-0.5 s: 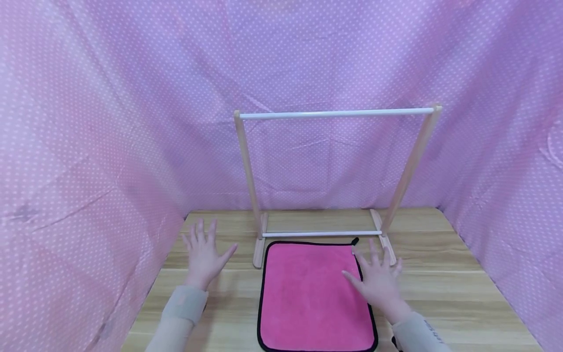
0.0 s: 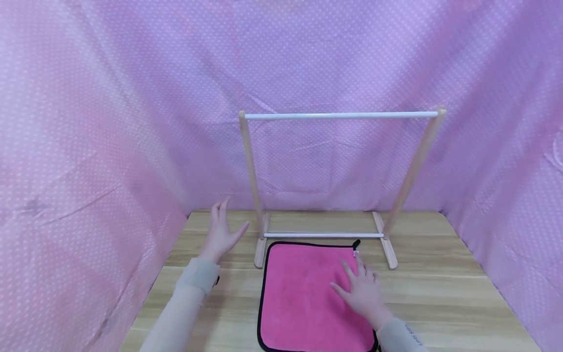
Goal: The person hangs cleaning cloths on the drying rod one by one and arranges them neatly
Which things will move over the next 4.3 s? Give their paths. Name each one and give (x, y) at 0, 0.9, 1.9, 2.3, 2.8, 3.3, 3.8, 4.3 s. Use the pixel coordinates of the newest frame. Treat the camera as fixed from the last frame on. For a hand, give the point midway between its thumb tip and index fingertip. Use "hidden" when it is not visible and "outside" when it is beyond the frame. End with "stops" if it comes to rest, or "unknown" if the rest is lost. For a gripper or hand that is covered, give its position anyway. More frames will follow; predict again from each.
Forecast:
pink cleaning cloth with black trim: (315, 295) (315, 295) (316, 295) (317, 294) (315, 293) (316, 292) (316, 289) (319, 276)
left hand: (235, 210) (242, 174) (245, 165) (245, 166) (246, 168) stops
right hand: (335, 274) (310, 300) (306, 312) (307, 311) (312, 307) (317, 305) (314, 296) (317, 278)

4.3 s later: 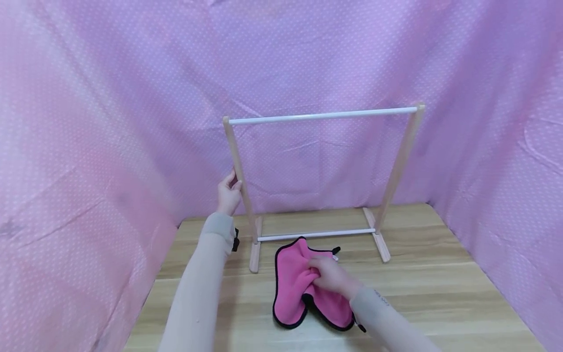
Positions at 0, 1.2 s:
pink cleaning cloth with black trim: (310, 276) (304, 238)
right hand: (309, 278) (306, 242)

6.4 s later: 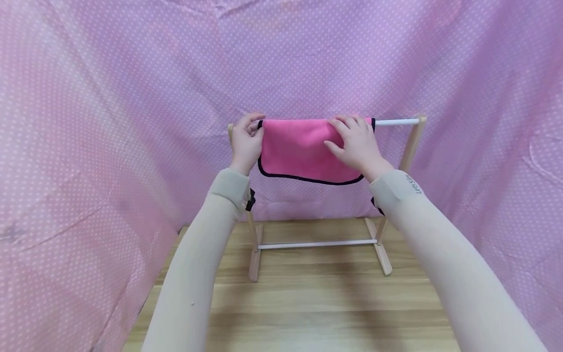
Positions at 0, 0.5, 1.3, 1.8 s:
left hand: (262, 120) (258, 129) (258, 129) (247, 122)
right hand: (327, 130) (363, 130) (371, 119) (388, 108)

